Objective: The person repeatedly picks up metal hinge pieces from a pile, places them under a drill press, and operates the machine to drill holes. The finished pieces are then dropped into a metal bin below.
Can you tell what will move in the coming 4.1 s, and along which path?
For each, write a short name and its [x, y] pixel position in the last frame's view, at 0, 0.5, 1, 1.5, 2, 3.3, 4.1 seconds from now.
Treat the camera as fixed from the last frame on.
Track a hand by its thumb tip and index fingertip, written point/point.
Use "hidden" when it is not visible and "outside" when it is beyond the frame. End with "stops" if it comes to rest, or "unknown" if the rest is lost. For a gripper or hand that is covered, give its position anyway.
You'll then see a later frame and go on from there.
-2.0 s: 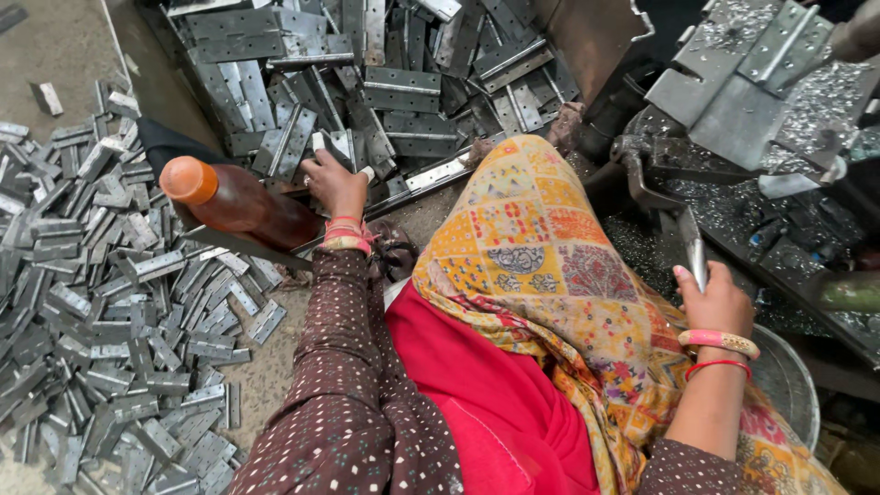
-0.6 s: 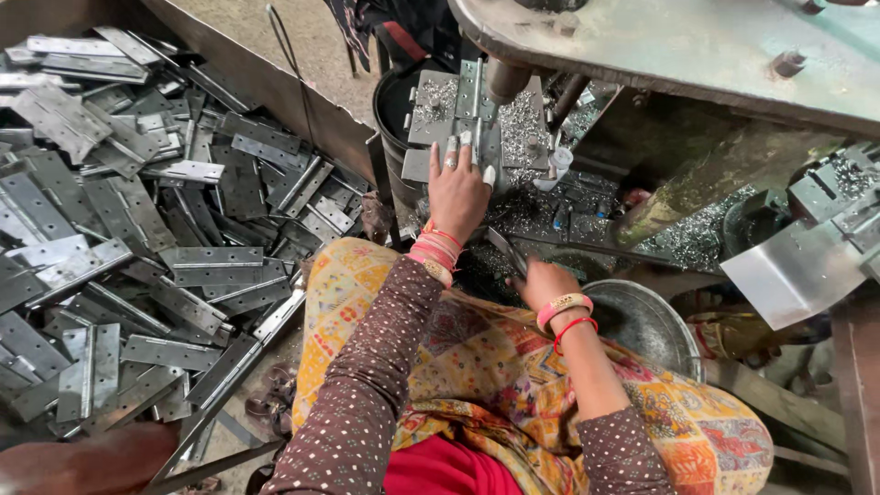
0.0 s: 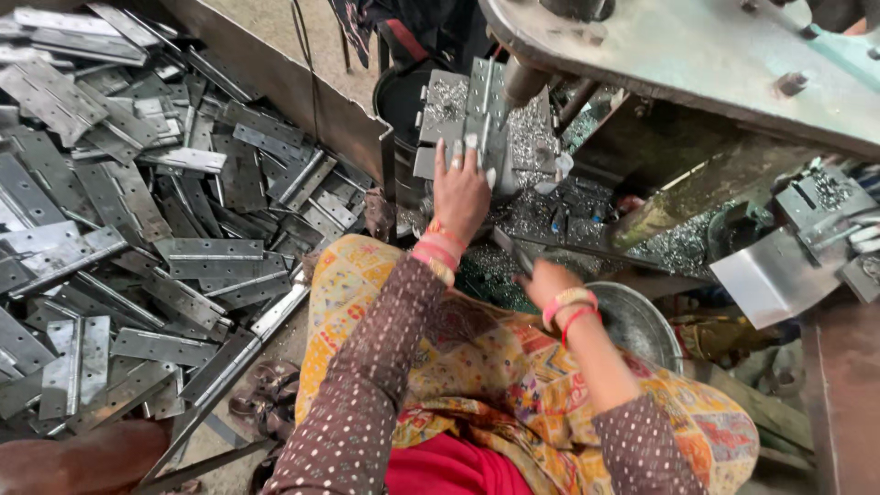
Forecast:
steel hinge with holes: [483, 138] [483, 118] [485, 109] [486, 106] [484, 91] [447, 135] [477, 142]
left hand: [489, 172]/[475, 166] [481, 161]/[471, 151] [489, 146]/[483, 145] [483, 144]/[475, 147] [477, 135]/[471, 132] [453, 165]/[423, 144] [488, 181]/[473, 166]
right hand: [516, 276]/[535, 277] [509, 285]/[525, 281] [510, 285]/[527, 284] [518, 277]/[541, 277] [505, 281]/[525, 281] [512, 258]/[525, 248] [508, 266]/[527, 262]

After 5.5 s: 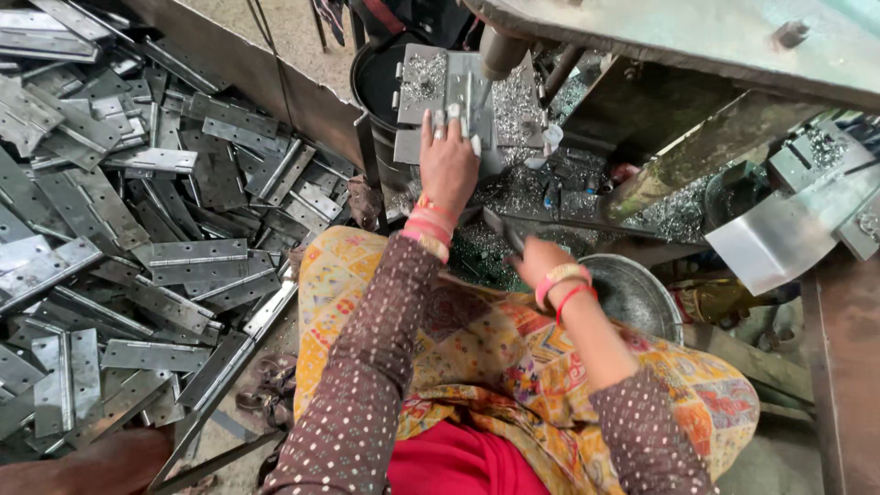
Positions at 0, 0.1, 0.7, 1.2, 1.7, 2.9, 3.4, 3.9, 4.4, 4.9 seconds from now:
metal drill press lever handle: [505, 232] [504, 228] [506, 231] [504, 252] [500, 217] [502, 229] [495, 227] [496, 232] [495, 238] [500, 222]
steel hinge with holes: [467, 100] [469, 94] [466, 82] [463, 76] [455, 62] [455, 62] [455, 62] [455, 62] [462, 47] [462, 47]
steel hinge with holes: hidden hidden hidden hidden hidden [202, 216] [462, 135] [460, 135] [464, 110] [463, 107]
left hand: [474, 140]/[458, 119] [478, 132]/[464, 129] [461, 141]/[457, 142] [469, 126]/[461, 123] [207, 295]/[176, 297] [217, 236]/[205, 223] [466, 177]/[457, 155] [473, 169]/[450, 147] [463, 155]/[453, 144] [464, 142]/[453, 132]
right hand: [507, 260]/[528, 253] [510, 257]/[530, 253] [508, 258]/[531, 253] [503, 270]/[521, 267] [500, 240]/[520, 240] [504, 251]/[522, 245] [495, 250]/[519, 246] [495, 257]/[516, 252] [497, 261]/[514, 262] [506, 254]/[527, 252]

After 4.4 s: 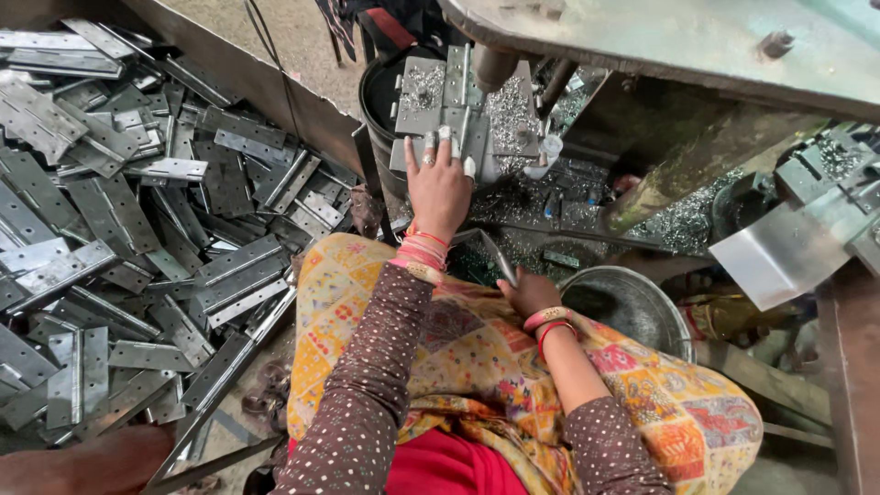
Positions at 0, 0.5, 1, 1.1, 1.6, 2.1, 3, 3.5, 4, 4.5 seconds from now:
metal drill press lever handle: [498, 258] [502, 243] [501, 257] [503, 246] [497, 262] [500, 263] [491, 245] [491, 241] [490, 250] [496, 253]
steel hinge with holes: [465, 136] [465, 132] [463, 120] [464, 120] [462, 110] [463, 90] [479, 178] [455, 145] [461, 141] [461, 136]
left hand: [463, 179]/[454, 168] [465, 166]/[455, 156] [463, 154]/[454, 144] [466, 158]/[455, 143] [463, 159]/[459, 156] [464, 132]/[456, 133] [458, 190]/[459, 179] [440, 167]/[428, 145] [464, 174]/[449, 167] [457, 175]/[451, 165]
right hand: [499, 281]/[516, 282] [507, 275]/[529, 273] [503, 281]/[516, 276] [506, 275]/[524, 278] [503, 286]/[520, 284] [505, 283]/[522, 283] [502, 249]/[521, 239] [499, 251]/[518, 240] [493, 272]/[516, 269] [495, 281]/[516, 281]

